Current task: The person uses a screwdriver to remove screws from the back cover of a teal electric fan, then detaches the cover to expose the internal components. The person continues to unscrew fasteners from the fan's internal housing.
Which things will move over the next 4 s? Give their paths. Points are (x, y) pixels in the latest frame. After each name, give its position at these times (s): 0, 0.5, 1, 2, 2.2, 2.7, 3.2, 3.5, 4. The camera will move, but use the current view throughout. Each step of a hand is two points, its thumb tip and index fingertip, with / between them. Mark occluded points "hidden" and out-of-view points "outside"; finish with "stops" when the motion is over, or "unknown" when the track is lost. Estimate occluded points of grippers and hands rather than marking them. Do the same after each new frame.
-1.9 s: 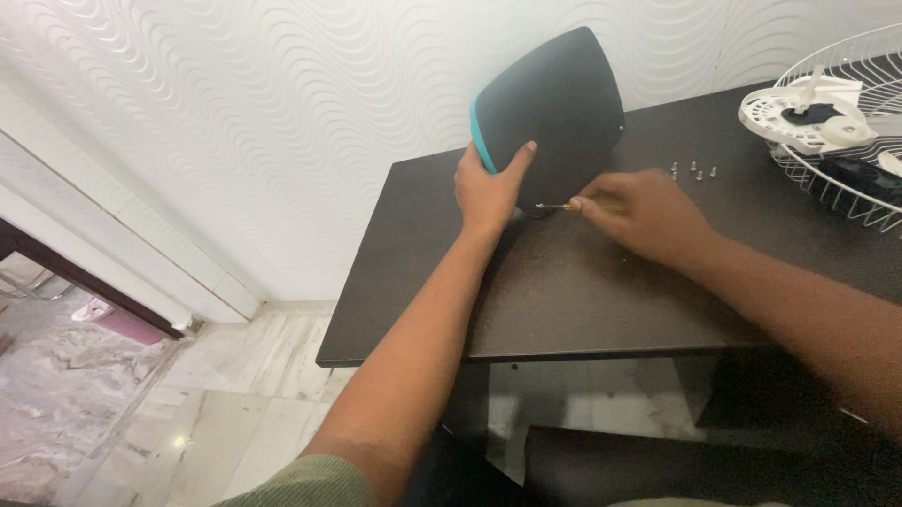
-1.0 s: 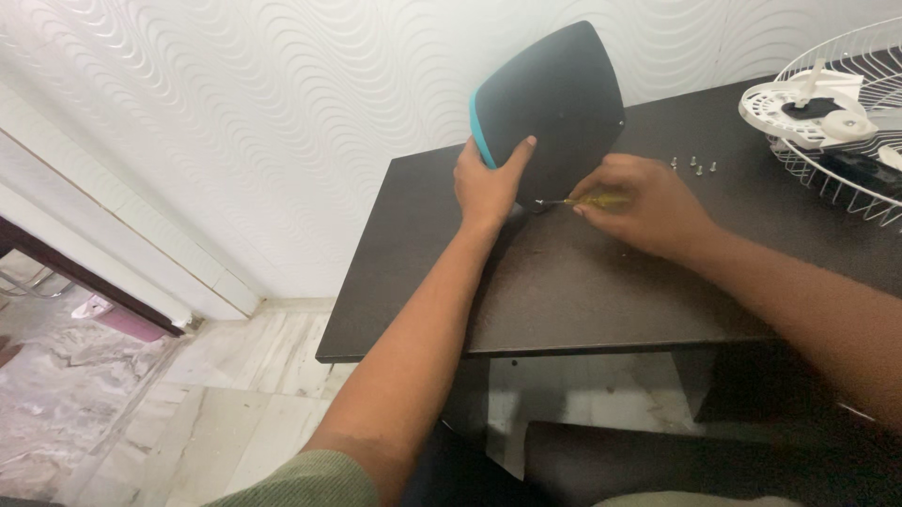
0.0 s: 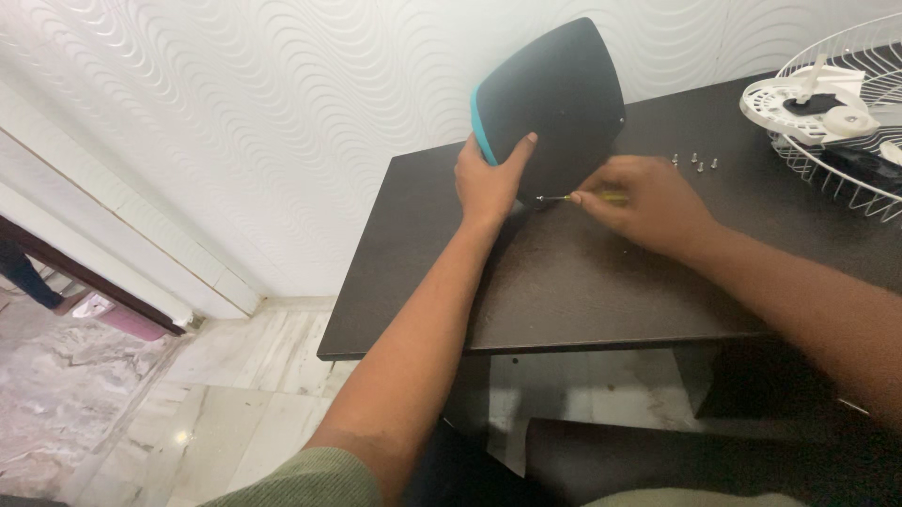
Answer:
black and teal fan base: (550, 108) (548, 107) (573, 111) (574, 112) (575, 111) (573, 110) (559, 113) stops
yellow-handled screwdriver: (584, 197) (584, 198) (584, 196) (586, 201) (588, 203) (590, 202) (723, 122) (716, 149) (695, 161)
small silver screw: (540, 197) (539, 196) (555, 206) (567, 209) (566, 208) (617, 175) (669, 141) (677, 167) hidden
left hand: (532, 136)/(505, 134) (532, 135)/(505, 134) (544, 136)/(525, 125) (550, 137)/(531, 131) (550, 136)/(530, 132) (547, 133)/(527, 127) (515, 126)/(497, 132) stops
right hand: (574, 202)/(586, 196) (583, 201)/(587, 192) (573, 217)/(587, 201) (572, 216)/(583, 203) (573, 216)/(581, 202) (582, 211)/(588, 197) (683, 147)/(682, 142) (687, 174)/(689, 165) (685, 186)/(688, 180)

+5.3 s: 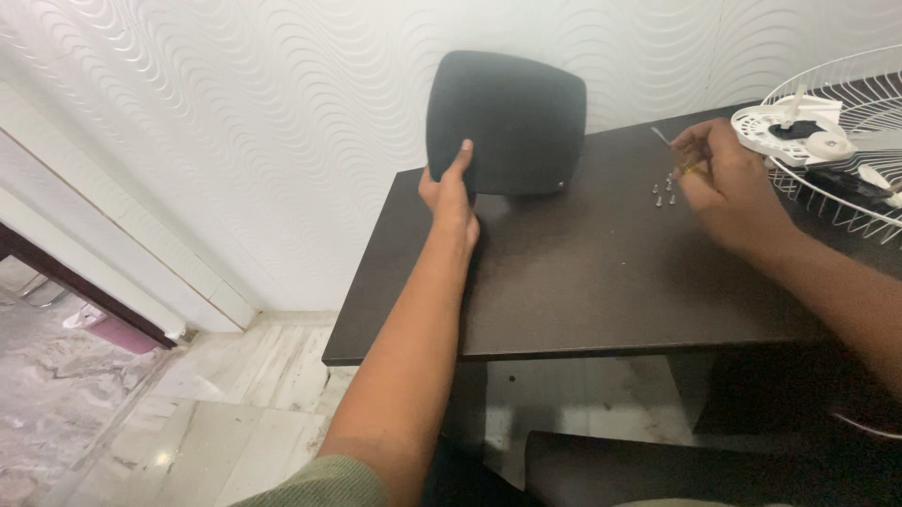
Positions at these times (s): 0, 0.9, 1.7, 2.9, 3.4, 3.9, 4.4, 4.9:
yellow-handled screwdriver: (679, 158) (591, 198) (597, 196) (582, 204) stops
left hand: (473, 146)/(448, 149) (500, 155)/(472, 146) (507, 150)/(455, 153) (510, 149)/(478, 149) (506, 150)/(465, 153) (504, 151)/(473, 151) (504, 147)/(468, 150) (504, 145)/(457, 152)
right hand: (694, 176)/(681, 151) (587, 204)/(577, 193) (589, 202)/(596, 197) (586, 214)/(608, 211) (576, 216)/(591, 206) (580, 218)/(595, 210) (582, 215)/(594, 204) (584, 213)/(594, 202)

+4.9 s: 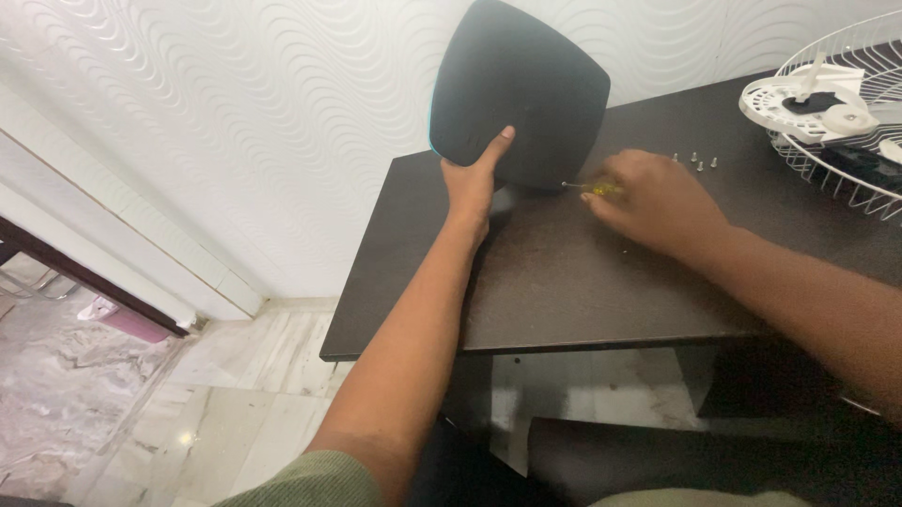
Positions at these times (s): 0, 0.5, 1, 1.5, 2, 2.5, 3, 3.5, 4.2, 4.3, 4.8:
left hand: (510, 132)/(462, 140) (512, 132)/(473, 133) (512, 133)/(476, 130) (512, 132)/(468, 138) (511, 131)/(463, 139) (514, 133)/(474, 134) stops

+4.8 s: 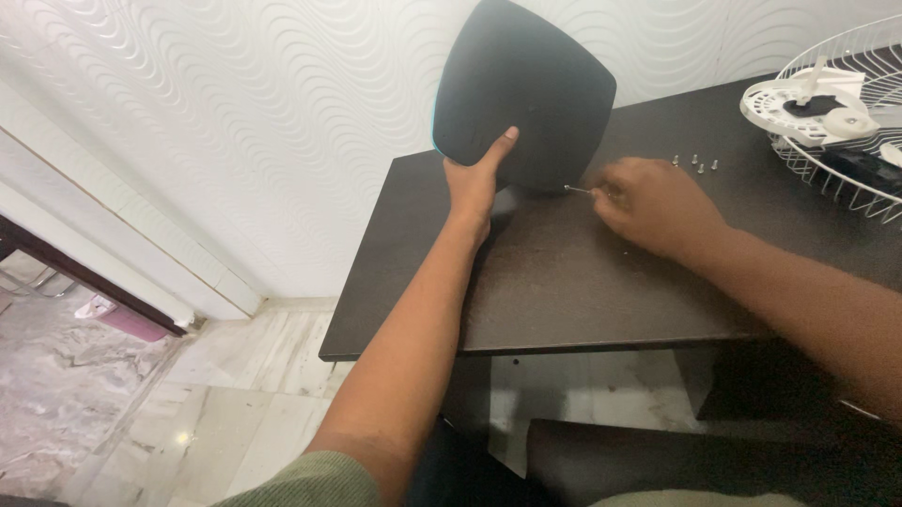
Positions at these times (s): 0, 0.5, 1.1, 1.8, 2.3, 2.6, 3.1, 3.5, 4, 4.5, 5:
black and teal fan base: (524, 94) (524, 95) (525, 95) (540, 96) (560, 94) (562, 95) (550, 94) (526, 93) (524, 93) stops
yellow-handled screwdriver: (598, 194) (598, 196) (598, 195) (596, 180) (600, 191) (597, 194) (684, 128) (743, 126) (717, 156) (717, 156) (739, 141)
small silver screw: (567, 187) (567, 188) (568, 187) (576, 193) (586, 202) (616, 185) (656, 163) (698, 139) (695, 176) stops
left hand: (513, 132)/(475, 136) (515, 133)/(483, 134) (515, 134)/(485, 133) (527, 134)/(497, 127) (541, 130)/(517, 122) (545, 131)/(516, 121) (531, 127)/(500, 127) (510, 123)/(465, 139) (508, 123)/(462, 140) (508, 125)/(460, 146) (510, 124)/(482, 123)
right hand: (594, 200)/(600, 191) (602, 210)/(598, 194) (603, 211)/(597, 196) (594, 197)/(598, 186) (589, 207)/(608, 193) (599, 210)/(607, 195) (666, 125)/(665, 107) (709, 145)/(720, 141) (704, 181)/(705, 171) (703, 184)/(704, 175) (704, 157)/(716, 156)

